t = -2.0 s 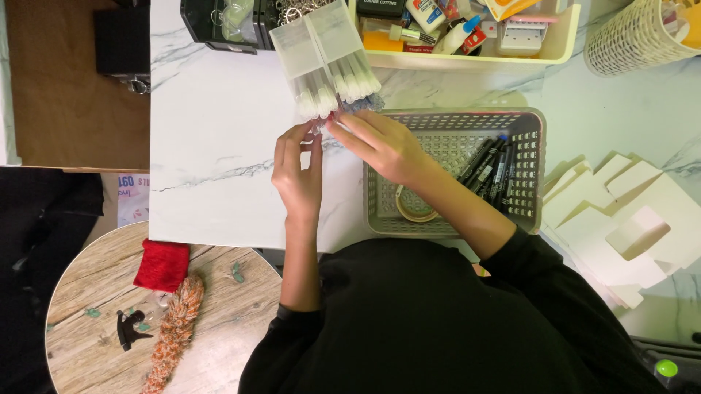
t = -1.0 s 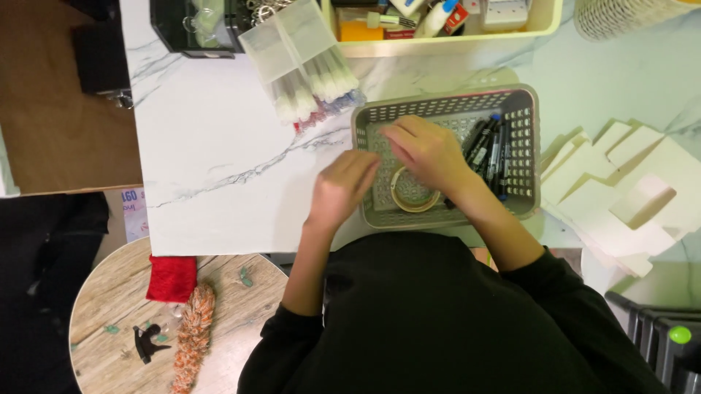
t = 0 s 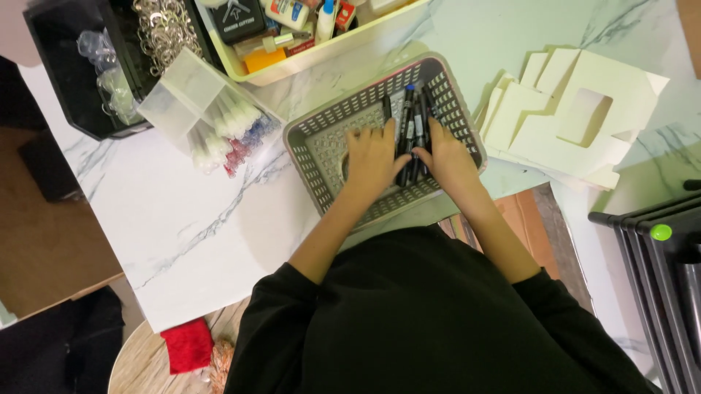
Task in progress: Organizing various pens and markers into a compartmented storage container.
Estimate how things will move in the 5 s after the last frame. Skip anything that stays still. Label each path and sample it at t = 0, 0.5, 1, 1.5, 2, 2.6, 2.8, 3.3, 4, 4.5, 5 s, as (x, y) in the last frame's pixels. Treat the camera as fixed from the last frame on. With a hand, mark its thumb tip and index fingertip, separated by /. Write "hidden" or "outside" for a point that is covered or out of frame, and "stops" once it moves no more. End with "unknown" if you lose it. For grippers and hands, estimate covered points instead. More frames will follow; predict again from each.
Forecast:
bunch of black markers: (396, 126) (403, 128) (378, 127) (375, 129) (343, 153) (322, 176) (322, 190) (263, 192) (248, 187) (255, 195) (246, 180)
bunch of black markers: (421, 129) (421, 127) (412, 119) (412, 117) (365, 135) (344, 152) (337, 149) (282, 160) (283, 169) (276, 160) (272, 165)
left hand: (408, 155)/(396, 123) (407, 152)/(393, 132) (387, 139)/(390, 125) (385, 139)/(387, 127) (355, 151)/(345, 135) (321, 166)/(322, 163) (318, 178)/(319, 169) (236, 175)/(242, 167) (211, 188)/(231, 166) (239, 203)/(236, 183) (233, 204)/(230, 173)
right hand: (415, 151)/(432, 119) (414, 148)/(430, 121) (420, 145)/(424, 118) (425, 139)/(426, 118) (373, 153)/(371, 135) (347, 172)/(340, 152) (339, 172)/(328, 149) (274, 179)/(265, 167) (254, 182)/(241, 157) (264, 178)/(241, 152) (258, 193)/(227, 162)

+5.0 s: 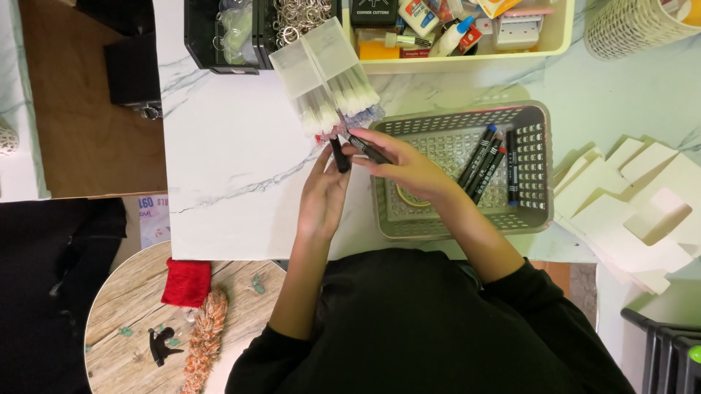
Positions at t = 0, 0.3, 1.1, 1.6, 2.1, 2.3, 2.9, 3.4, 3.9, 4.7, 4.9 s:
bunch of black markers: (368, 149) (374, 156) (357, 152) (348, 150) hidden hidden hidden hidden hidden hidden hidden
bunch of markers with colored ends: (483, 165) (483, 165) (483, 165) (483, 165) (483, 165) (489, 173) (490, 177) (459, 173) (453, 176) stops
left hand: (337, 172)/(340, 143) (344, 173)/(336, 151) (336, 154)/(312, 136) (337, 163)/(327, 162) (473, 182)/(474, 171) (499, 196)/(506, 167) (506, 189)/(502, 161) (491, 170)/(495, 161) (475, 176)/(477, 167) (473, 175)/(485, 160) (470, 180)/(475, 171)
right hand: (370, 172)/(352, 132) (365, 166)/(352, 144) (361, 163)/(361, 144) (355, 156)/(363, 150) (489, 170)/(493, 159) (517, 188)/(532, 183) (513, 180)/(509, 181) (545, 175)/(561, 164) (499, 183)/(501, 155) (473, 187)/(478, 169) (490, 179)/(501, 163)

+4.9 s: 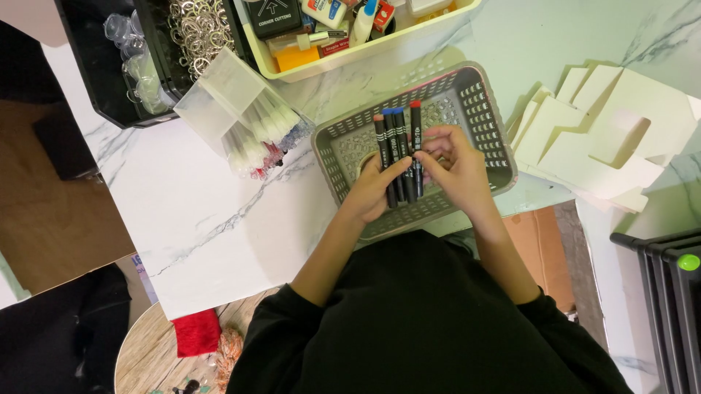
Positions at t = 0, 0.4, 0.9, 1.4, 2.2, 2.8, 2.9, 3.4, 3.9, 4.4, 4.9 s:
clear compartmented pen container: (237, 111) (237, 111) (237, 111) (237, 111) (237, 111) (237, 111) (237, 111) (237, 111) (237, 111) (250, 119) (252, 131)
bunch of markers with colored ends: (399, 154) (375, 167) (334, 158) (323, 159) (314, 149) (309, 145) (309, 146) (305, 140) (295, 143) hidden hidden
left hand: (405, 159)/(409, 148) (387, 170)/(387, 157) (334, 156)/(343, 147) (317, 135)/(323, 142) (299, 131)/(313, 130) (288, 150)/(310, 134) (291, 150)/(306, 136) (299, 154)/(298, 143) (293, 167)/(294, 167) (254, 184)/(225, 155) (268, 184)/(218, 139)
right hand: (420, 156)/(427, 135) (397, 185)/(393, 156) (342, 187)/(343, 144) (328, 187)/(334, 151) (310, 171)/(309, 128) (311, 167)/(304, 138) (308, 165)/(304, 139) (310, 141)/(316, 124) (316, 138)/(308, 121) (308, 135)/(273, 97) (296, 143)/(252, 86)

